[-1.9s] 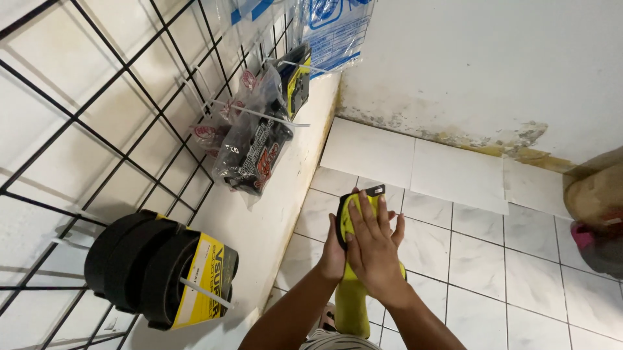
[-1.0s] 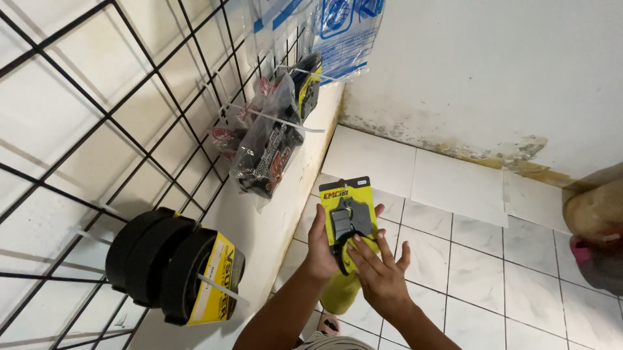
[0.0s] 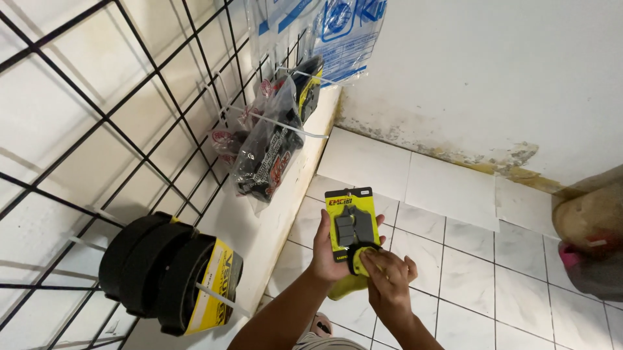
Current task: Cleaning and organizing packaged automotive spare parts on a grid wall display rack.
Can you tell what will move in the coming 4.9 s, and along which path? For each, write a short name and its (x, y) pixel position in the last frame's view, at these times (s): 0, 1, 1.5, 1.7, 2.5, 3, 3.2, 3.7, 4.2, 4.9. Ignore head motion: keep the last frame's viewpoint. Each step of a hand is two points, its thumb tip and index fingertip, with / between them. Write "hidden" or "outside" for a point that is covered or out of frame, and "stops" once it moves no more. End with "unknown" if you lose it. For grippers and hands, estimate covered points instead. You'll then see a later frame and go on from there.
yellow brake pad package: (352, 224) (350, 226) (355, 239) (357, 241) (356, 243) (358, 247) (355, 238) (351, 248) (348, 251) (345, 242)
yellow and gray cleaning cloth: (358, 271) (368, 271) (385, 271) (403, 265) (382, 244) (388, 245) (375, 257) (377, 253) (376, 259) (368, 260)
left hand: (324, 212)/(361, 206) (323, 215)/(351, 205) (328, 220)/(363, 216) (332, 225)/(364, 216) (337, 226)/(365, 229) (344, 229)/(371, 233) (333, 225)/(368, 233) (333, 233)/(366, 236) (341, 232)/(365, 213) (325, 226)/(370, 221)
right hand: (366, 273)/(362, 257) (391, 262)/(380, 246) (407, 247)/(412, 243) (412, 239)/(431, 239) (359, 270)/(363, 235) (363, 256)/(366, 221) (350, 278)/(354, 249) (347, 266)/(365, 230) (341, 270)/(349, 234) (347, 261)/(354, 223)

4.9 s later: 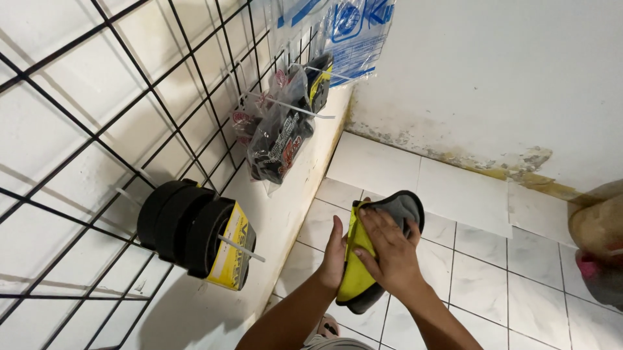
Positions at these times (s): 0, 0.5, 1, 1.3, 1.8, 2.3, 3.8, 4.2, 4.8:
yellow brake pad package: (353, 233) hidden hidden hidden (357, 239) (353, 229) (348, 209) (353, 212) (346, 211)
yellow and gray cleaning cloth: (375, 248) (380, 246) (380, 251) (377, 253) (371, 260) (369, 247) (353, 240) (367, 234) (355, 237)
left hand: (334, 217)/(377, 215) (343, 220)/(387, 235) (348, 227)/(388, 235) (347, 229)/(385, 237) (345, 222)/(368, 205) (344, 219)/(365, 215) (345, 221)/(355, 207) (353, 225)/(360, 211) (338, 230)/(345, 206)
right hand: (354, 250)/(362, 212) (360, 251)/(369, 213) (365, 244)/(368, 212) (362, 251)/(365, 218) (369, 250)/(364, 226) (366, 239)/(367, 210) (375, 198)/(379, 186) (378, 204)/(386, 189) (380, 201)/(380, 186)

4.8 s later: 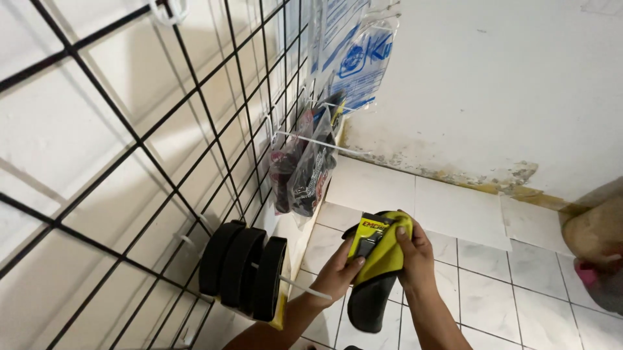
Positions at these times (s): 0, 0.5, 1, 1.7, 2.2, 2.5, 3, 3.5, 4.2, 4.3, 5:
yellow and gray cleaning cloth: (380, 268) (385, 268) (380, 265) (372, 274) (378, 269) (372, 276) (368, 277) (369, 270) (369, 280) (370, 282) (363, 280)
left hand: (361, 263)/(364, 237) (358, 267)/(355, 229) (357, 269)/(357, 232) (353, 270)/(349, 232) (352, 266)/(345, 231) (350, 263)/(345, 228) (348, 264)/(342, 226) (350, 265)/(348, 229) (349, 266)/(346, 230) (349, 266)/(346, 230) (346, 260)/(334, 225)
right hand: (400, 229)/(397, 214) (397, 235)/(394, 233) (402, 231)/(393, 228) (393, 249)/(383, 238) (409, 241)/(394, 238) (394, 249)/(385, 244) (389, 254)/(381, 253) (379, 239)/(379, 238) (384, 255)/(379, 240) (385, 262)/(378, 245) (386, 250)/(373, 254)

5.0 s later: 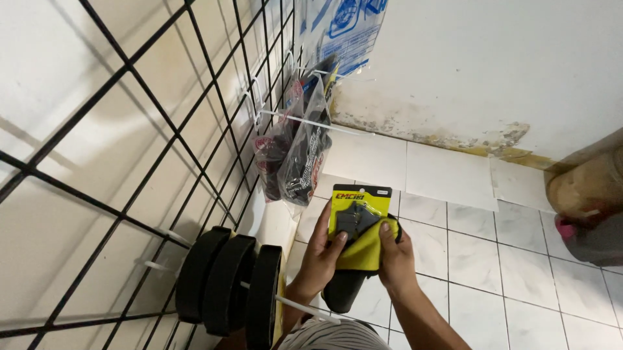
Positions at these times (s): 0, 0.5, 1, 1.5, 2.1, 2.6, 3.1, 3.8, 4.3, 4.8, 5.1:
yellow brake pad package: (357, 221) (357, 222) (354, 220) (355, 221) (360, 222) (358, 221) (364, 232) (365, 232) (365, 229) (362, 228) (362, 222)
left hand: (346, 238)/(333, 201) (346, 239)/(335, 202) (342, 239)/(332, 202) (345, 240)/(335, 205) (349, 243)/(340, 208) (348, 243)/(339, 207) (356, 250)/(349, 214) (356, 250)/(352, 217) (354, 248)/(348, 212) (352, 247)/(343, 209) (352, 243)/(343, 206)
right hand: (386, 225)/(373, 229) (386, 225)/(375, 216) (382, 223)/(371, 229) (361, 233)/(369, 213) (357, 237)/(372, 216) (371, 242)/(372, 210) (375, 233)/(382, 215) (378, 234)/(386, 211) (367, 256)/(400, 199) (363, 253)/(395, 200) (364, 250)/(390, 203)

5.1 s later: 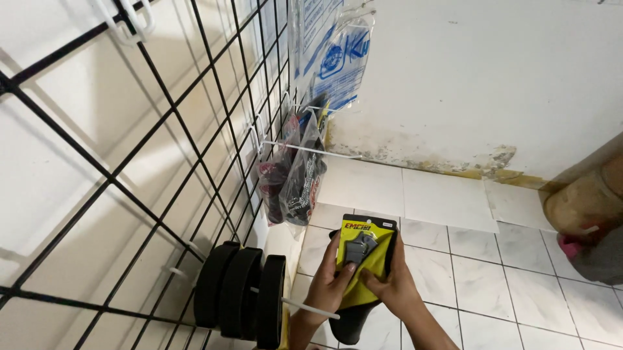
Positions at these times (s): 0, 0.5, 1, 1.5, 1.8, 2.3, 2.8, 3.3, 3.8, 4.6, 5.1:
yellow brake pad package: (361, 248) (356, 246) (350, 240) (350, 240) (350, 243) (350, 246) (344, 252) (343, 251) (342, 240) (351, 254) (353, 259)
yellow and gray cleaning cloth: (366, 282) (362, 281) (359, 277) (362, 272) (365, 268) (365, 252) (364, 250) (359, 252) (354, 268) (364, 269) (369, 266)
left hand: (352, 269)/(342, 232) (347, 267)/(334, 232) (341, 262)/(326, 225) (342, 263)/(328, 229) (340, 264)/(329, 233) (344, 268)/(334, 235) (349, 268)/(347, 247) (341, 269)/(341, 240) (334, 257)/(322, 232) (349, 271)/(343, 247) (353, 274)/(347, 247)
right hand: (366, 276)/(387, 227) (359, 274)/(380, 226) (364, 268)/(369, 238) (365, 268)/(369, 241) (367, 267)/(367, 244) (369, 232)/(364, 230) (355, 246)/(363, 220) (356, 241)/(361, 223) (353, 256)/(357, 228) (360, 247)/(364, 241) (367, 246)/(371, 242)

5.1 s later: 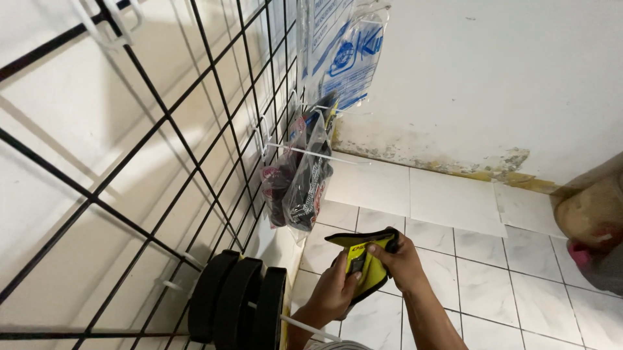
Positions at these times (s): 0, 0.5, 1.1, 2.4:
left hand: (357, 278)/(352, 249) (352, 269)/(349, 240) (363, 282)/(366, 249) (359, 274)/(362, 246)
right hand: (372, 249)/(376, 244) (384, 254)/(379, 252) (374, 248)/(400, 219) (387, 247)/(391, 213)

